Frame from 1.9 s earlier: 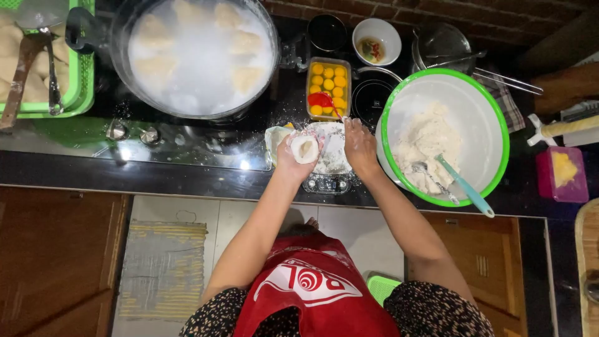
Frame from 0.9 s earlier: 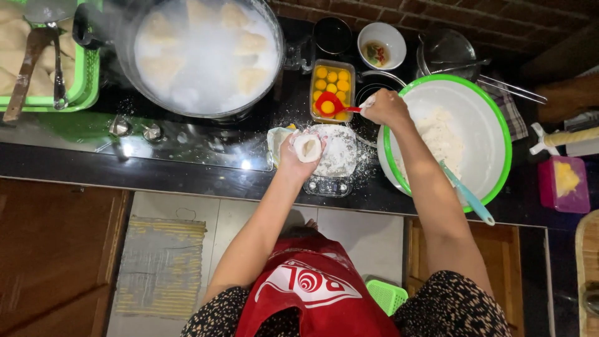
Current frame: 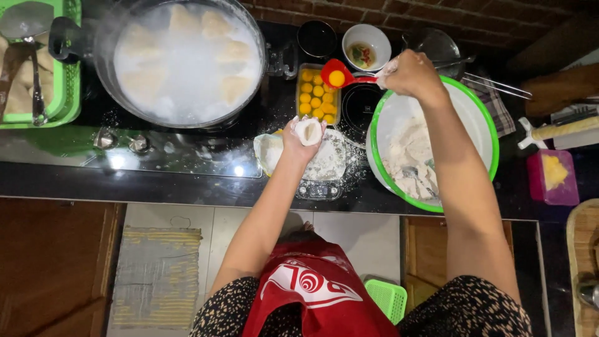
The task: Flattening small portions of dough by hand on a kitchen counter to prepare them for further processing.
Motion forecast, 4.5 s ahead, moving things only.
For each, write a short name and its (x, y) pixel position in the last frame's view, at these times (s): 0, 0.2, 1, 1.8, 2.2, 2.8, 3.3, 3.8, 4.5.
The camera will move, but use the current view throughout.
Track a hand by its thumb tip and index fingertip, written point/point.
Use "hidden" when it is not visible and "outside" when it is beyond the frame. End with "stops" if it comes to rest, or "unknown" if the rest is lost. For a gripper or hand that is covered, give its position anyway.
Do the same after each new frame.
red plastic ladle: (343, 77) (349, 65) (335, 101) (334, 105) (340, 99) (336, 129) (330, 123) stops
white dough dumpling: (308, 132) (309, 128) (309, 125) (305, 129) (302, 136) (298, 148) (301, 157) (305, 164) (310, 165)
egg yolk: (336, 79) (342, 66) (320, 105) (306, 127) (302, 136) (299, 148) (302, 157) (306, 164) (308, 170)
left hand: (297, 118)/(306, 115) (298, 116)/(307, 114) (299, 114)/(311, 108) (294, 117)/(306, 113) (291, 125)/(303, 122) (289, 136)/(299, 133) (291, 144)/(300, 143) (299, 148)/(307, 147) (303, 149)/(316, 151)
right hand: (394, 84)/(398, 86) (395, 76)/(400, 74) (374, 121)/(378, 121) (368, 127)/(369, 126) (365, 137)/(361, 124) (356, 159)/(354, 152) (353, 163)/(359, 151) (323, 169)/(307, 143) (321, 164)/(313, 151)

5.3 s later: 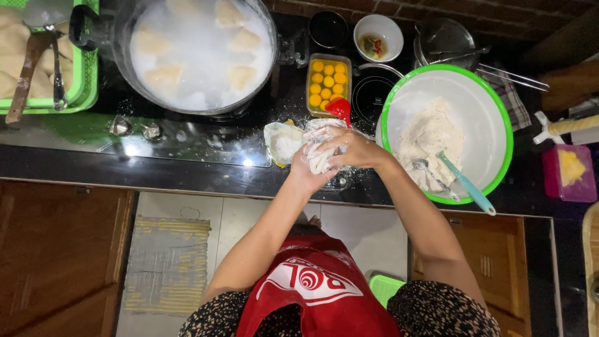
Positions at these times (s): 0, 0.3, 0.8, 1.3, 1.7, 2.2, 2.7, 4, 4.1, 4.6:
white dough dumpling: (319, 158) (319, 160) (317, 157) (322, 155) (322, 153) (320, 153) (311, 148) (204, 73) (210, 78) hidden
left hand: (316, 137)/(321, 145) (316, 135)/(319, 145) (320, 137)/(318, 146) (317, 136)/(331, 137) (317, 138)/(332, 140) (314, 132)/(327, 135) (306, 129)/(313, 133) (167, 51)/(173, 41) (169, 49)/(169, 37) (299, 76)/(287, 66)
right hand: (326, 163)/(316, 151) (325, 166)/(316, 154) (321, 169)/(317, 157) (330, 158)/(326, 145) (338, 153)/(333, 134) (329, 158)/(322, 146) (313, 158)/(302, 136) (333, 130)/(327, 117) (338, 129)/(329, 118) (412, 145)/(415, 133)

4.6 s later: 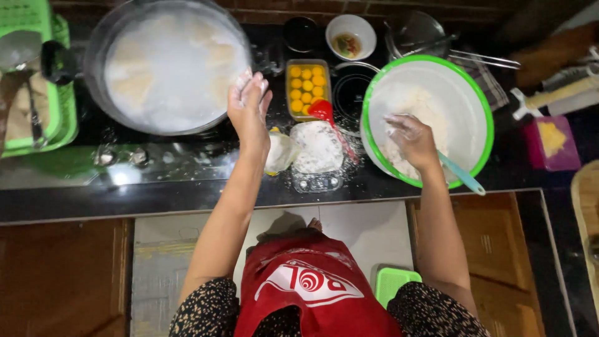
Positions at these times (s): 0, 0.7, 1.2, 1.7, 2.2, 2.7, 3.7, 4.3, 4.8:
metal spoon: (413, 157) (414, 153) (406, 142) (409, 142) (401, 149) (412, 151) (413, 139) (327, 135) (324, 141)
small lump of dough: hidden hidden hidden hidden hidden (393, 144) (391, 134) (320, 143) (318, 146)
left hand: (262, 83)/(249, 74) (376, 150)/(356, 135) (381, 154)/(355, 134) (382, 152)/(358, 133) (380, 151)/(359, 133) (380, 153)/(358, 135) (360, 153)/(344, 138) (311, 173)/(316, 140) (318, 177)/(330, 147)
right hand: (386, 133)/(386, 121) (432, 162)/(427, 148) (410, 148)/(404, 144) (412, 148)/(411, 150) (408, 164)/(408, 160) (420, 154)/(417, 149) (423, 145)/(420, 137) (344, 135)/(342, 135) (338, 139)/(337, 140)

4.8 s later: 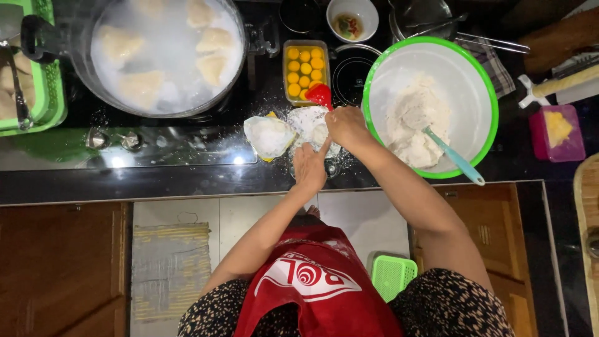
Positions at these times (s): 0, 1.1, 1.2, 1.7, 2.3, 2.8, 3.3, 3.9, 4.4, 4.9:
metal spoon: (323, 131) (331, 130) (333, 131) (340, 136) (347, 123) (411, 113) (398, 124) (409, 125) (340, 126) (342, 129)
left hand: (315, 168)/(328, 138) (312, 157)/(325, 130) (311, 157)/(323, 128) (315, 159)/(319, 123) (312, 161)/(323, 126) (324, 152)/(331, 127) (341, 157)/(348, 127) (325, 157)/(330, 126) (313, 155)/(331, 134) (304, 151)/(323, 132)
right hand: (337, 129)/(337, 130) (349, 130)/(348, 135) (349, 129)/(350, 136) (359, 132)/(362, 136) (362, 130)/(358, 128) (429, 124)/(431, 114) (410, 129)/(410, 127) (433, 130)/(431, 125) (355, 139)/(352, 136) (357, 141)/(356, 144)

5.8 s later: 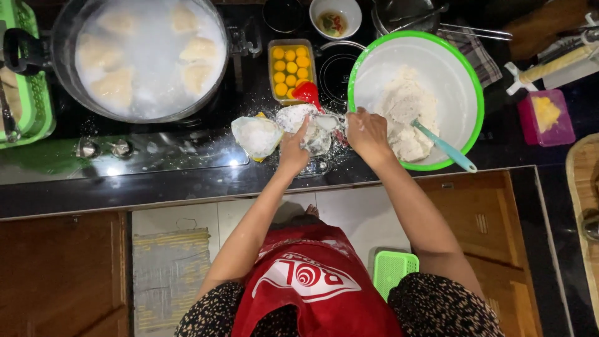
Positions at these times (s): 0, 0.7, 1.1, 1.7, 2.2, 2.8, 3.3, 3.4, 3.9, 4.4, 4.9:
metal spoon: (336, 124) (331, 128) (330, 137) (331, 139) (338, 137) (327, 138) (329, 134) (329, 134) (352, 113) (408, 125) (410, 135)
small lump of dough: (313, 135) (301, 132) (301, 132) (301, 132) (301, 131) (301, 134) (306, 134) stops
left hand: (298, 154)/(306, 117) (298, 160)/(306, 124) (307, 167)/(323, 131) (307, 162)/(315, 124) (301, 155)/(306, 123) (297, 158)/(305, 126) (295, 153)/(301, 117) (298, 151)/(307, 114) (307, 156)/(325, 124) (343, 171)/(366, 138) (347, 174)/(367, 140)
right hand: (354, 127)/(349, 127) (346, 133)/(343, 129) (338, 139)/(335, 137) (340, 143)/(336, 139) (355, 144)/(349, 138) (336, 146)/(337, 146) (341, 137)/(339, 131) (340, 138)/(338, 131) (369, 122)/(366, 119) (426, 128)/(423, 127) (429, 138)/(429, 143)

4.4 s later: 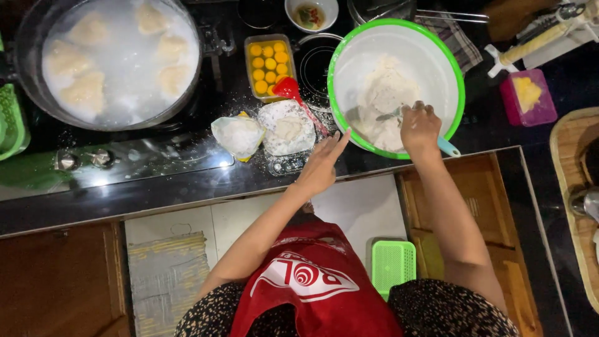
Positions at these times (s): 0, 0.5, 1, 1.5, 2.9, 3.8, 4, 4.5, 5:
metal spoon: (391, 115) (395, 125) (381, 110) (305, 115) (317, 129) (319, 124) stops
left hand: (328, 166)/(348, 132) (333, 169)/(350, 133) (315, 157)/(321, 122) (284, 163)/(278, 126) (283, 152)/(283, 125) (273, 145)/(276, 112) (274, 149)/(277, 112) (276, 152)/(280, 113) (277, 155)/(284, 116)
right hand: (409, 117)/(407, 117) (414, 127)/(414, 132) (403, 117)/(405, 109) (312, 125)/(314, 122) (334, 136)/(332, 131) (334, 128)/(332, 127) stops

